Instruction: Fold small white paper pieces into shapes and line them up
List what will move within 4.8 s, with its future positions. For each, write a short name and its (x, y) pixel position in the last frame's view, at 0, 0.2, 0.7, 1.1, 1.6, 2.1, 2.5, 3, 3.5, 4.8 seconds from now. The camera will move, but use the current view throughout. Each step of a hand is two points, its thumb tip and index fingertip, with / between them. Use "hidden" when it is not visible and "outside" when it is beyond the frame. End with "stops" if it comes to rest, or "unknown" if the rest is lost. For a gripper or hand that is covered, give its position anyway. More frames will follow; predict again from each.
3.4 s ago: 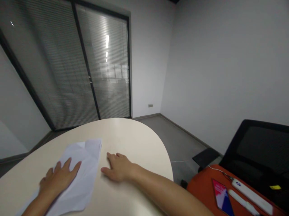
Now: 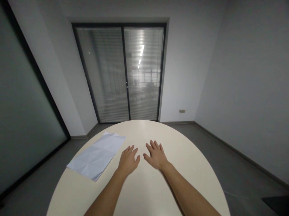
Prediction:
single white paper sheet: hidden hidden hidden hidden hidden (96, 155) (97, 154) (98, 155) (146, 161) (145, 162)

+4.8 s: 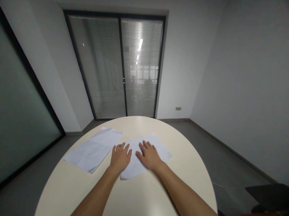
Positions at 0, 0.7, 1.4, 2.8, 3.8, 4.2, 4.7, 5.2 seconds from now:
single white paper sheet: (140, 155) (143, 160) (141, 157) (141, 145) (140, 144) stops
left hand: (130, 150)/(129, 145) (129, 149)/(129, 141) (137, 155)/(139, 149) (138, 163)/(139, 152) (138, 160)/(139, 157) (134, 154)/(135, 153) (130, 146)/(129, 150) (129, 145)/(129, 147)
right hand: (137, 151)/(140, 143) (141, 162)/(138, 147) (158, 146)/(160, 140) (146, 166)/(144, 150) (147, 159)/(145, 158) (149, 155)/(148, 154) (153, 147)/(153, 144) (155, 142)/(155, 136)

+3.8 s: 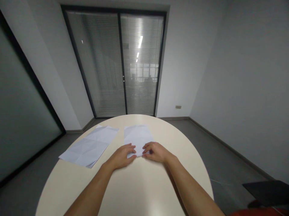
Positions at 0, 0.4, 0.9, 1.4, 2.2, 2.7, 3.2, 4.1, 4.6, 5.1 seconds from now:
single white paper sheet: (138, 141) (137, 140) (137, 139) (139, 139) (139, 139) (138, 138) (139, 138) (138, 139) (137, 143) (138, 147)
left hand: (135, 156)/(137, 154) (132, 150)/(133, 150) (128, 143)/(128, 147) (128, 142)/(127, 144) (126, 140)/(124, 143) (124, 138)/(123, 138) (130, 144)/(127, 141) (127, 144)/(125, 140) (125, 146)/(123, 140) (131, 145)/(128, 132)
right hand: (144, 156)/(143, 155) (146, 152)/(146, 151) (151, 144)/(151, 141) (152, 140)/(153, 134) (154, 137)/(154, 131) (153, 138)/(154, 131) (154, 137)/(154, 131) (153, 142)/(154, 133) (152, 143)/(151, 135) (141, 156)/(139, 147)

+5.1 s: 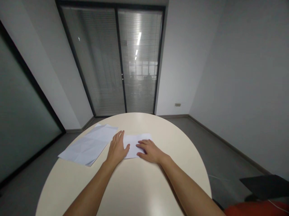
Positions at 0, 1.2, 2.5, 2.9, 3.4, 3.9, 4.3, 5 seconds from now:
left hand: (128, 144)/(125, 132) (136, 153)/(138, 146) (134, 153)/(135, 147) (135, 152)/(137, 152) (134, 151)/(134, 153) (133, 150)/(135, 151) (132, 149)/(134, 150) (133, 149)/(136, 146)
right hand: (138, 155)/(136, 146) (144, 146)/(143, 139) (140, 155)/(137, 147) (140, 155)/(138, 149) (145, 155)/(143, 151) (144, 144)/(146, 148) (146, 142)/(143, 140) (139, 150)/(135, 145)

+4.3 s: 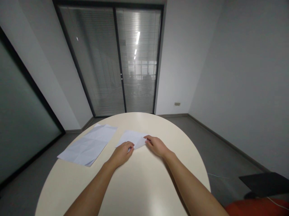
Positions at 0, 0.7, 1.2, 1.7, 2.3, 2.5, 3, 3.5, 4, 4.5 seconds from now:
single white paper sheet: (134, 140) (136, 140) (137, 142) (137, 145) (137, 145) (136, 146) (136, 145) (135, 146) (134, 146) (135, 149)
left hand: (133, 148)/(135, 149) (134, 148)/(137, 145) (137, 151)/(139, 151) (135, 152)/(139, 148) (135, 153)/(139, 147) (133, 152)/(139, 147) (131, 154)/(138, 147) (132, 155)/(139, 147) (132, 154)/(139, 147) (134, 151)/(139, 146)
right hand: (147, 141)/(143, 139) (140, 149)/(135, 144) (141, 146)/(142, 139) (139, 153)/(141, 140) unknown

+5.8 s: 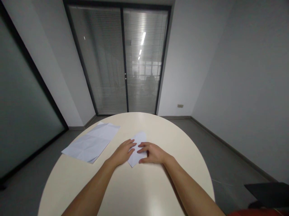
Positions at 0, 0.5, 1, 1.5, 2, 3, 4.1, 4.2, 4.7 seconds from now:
single white paper sheet: (136, 149) (137, 144) (137, 141) (137, 141) (138, 140) (138, 141) (138, 145) (137, 145) (139, 151)
left hand: (134, 149)/(137, 144) (135, 148)/(137, 149) (137, 152)/(137, 153) (135, 147)/(136, 148) (132, 145)/(133, 138) (132, 146)/(136, 145) (138, 155)/(137, 147) (136, 153)/(136, 148) (132, 148)/(137, 147)
right hand: (140, 164)/(137, 153) (141, 155)/(139, 151) (142, 150)/(141, 150) (142, 148)/(141, 149) (143, 146)/(142, 149) (142, 152)/(139, 151) (144, 149)/(142, 148) (144, 150)/(142, 150) (143, 153)/(137, 151)

